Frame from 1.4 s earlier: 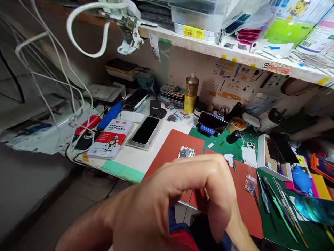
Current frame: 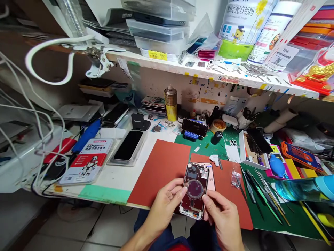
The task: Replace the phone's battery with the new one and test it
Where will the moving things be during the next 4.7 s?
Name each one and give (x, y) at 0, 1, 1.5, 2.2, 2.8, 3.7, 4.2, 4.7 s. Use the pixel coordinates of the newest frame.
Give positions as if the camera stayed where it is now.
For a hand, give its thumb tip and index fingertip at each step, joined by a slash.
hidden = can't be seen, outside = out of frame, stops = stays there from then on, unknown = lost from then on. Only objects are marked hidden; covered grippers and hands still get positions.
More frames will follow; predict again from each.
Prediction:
bare white phone housing with charging coil: (195, 190) (197, 180) (197, 182) (171, 193) (172, 182) (176, 182) (179, 181) (170, 191)
smartphone with stopwatch display: (209, 177) (209, 177) (209, 177) (205, 186) (204, 182) (245, 137) stops
left hand: (188, 187)/(190, 182) (180, 189)/(192, 179) (188, 199)/(193, 179) (185, 185)/(185, 170) (170, 177)/(180, 168) unknown

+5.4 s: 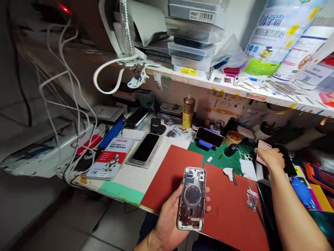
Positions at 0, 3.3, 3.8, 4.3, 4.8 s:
bare white phone housing with charging coil: (192, 198) (240, 209) stops
white iPhone with black screen: (146, 147) (201, 198) (207, 203) (196, 197) (195, 197)
crumpled white wipe: (228, 173) (228, 173) (228, 173) (228, 173) (237, 167)
left hand: (185, 184)/(202, 183) (192, 176)/(192, 170) (198, 182)/(200, 179) (200, 185)/(189, 166) (199, 186)/(190, 168)
right hand: (258, 147)/(271, 147) (217, 224)/(215, 211) (218, 223)/(213, 214) (231, 173)/(233, 168) (241, 163)/(240, 165)

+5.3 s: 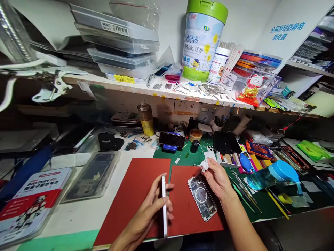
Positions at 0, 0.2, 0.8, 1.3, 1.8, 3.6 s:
white iPhone with black screen: (164, 206) (179, 220) (181, 225) (187, 229) (181, 235) (171, 226)
crumpled white wipe: (205, 165) (199, 169) (228, 183) hidden hidden hidden
left hand: (170, 194)/(166, 174) (180, 224)/(187, 178) (178, 232)/(197, 198) (185, 234)/(202, 210) outside/(200, 210) (164, 212)/(195, 198)
right hand: (206, 159)/(206, 161) (201, 164)/(201, 165) (230, 176)/(229, 174) (263, 195)/(260, 194) (198, 193)/(192, 182) (242, 237)/(244, 224)

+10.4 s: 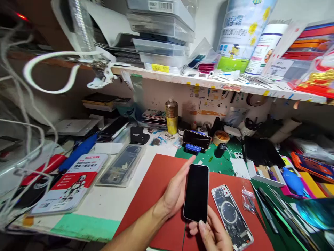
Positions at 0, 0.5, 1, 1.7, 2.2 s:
bare white phone housing with charging coil: (232, 216) (232, 216) (230, 214) (231, 201) (232, 201)
white iPhone with black screen: (197, 193) (203, 207) (191, 187) (186, 183) (186, 184)
left hand: (188, 164)/(194, 157) (201, 216)/(200, 175) (193, 190)/(198, 168) (192, 190)/(191, 165) (192, 190)/(191, 165)

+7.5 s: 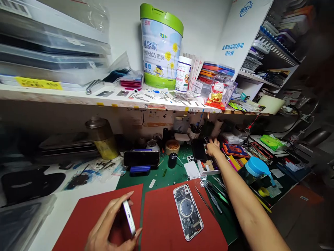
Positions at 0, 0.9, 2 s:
white iPhone with black screen: (128, 218) outside outside
green-capped screwdriver: hidden (181, 236) (149, 243)
left hand: (137, 222)/(130, 195) outside/(150, 250) outside
right hand: (205, 149)/(206, 144) (180, 242)/(178, 231) (155, 248)/(142, 242)

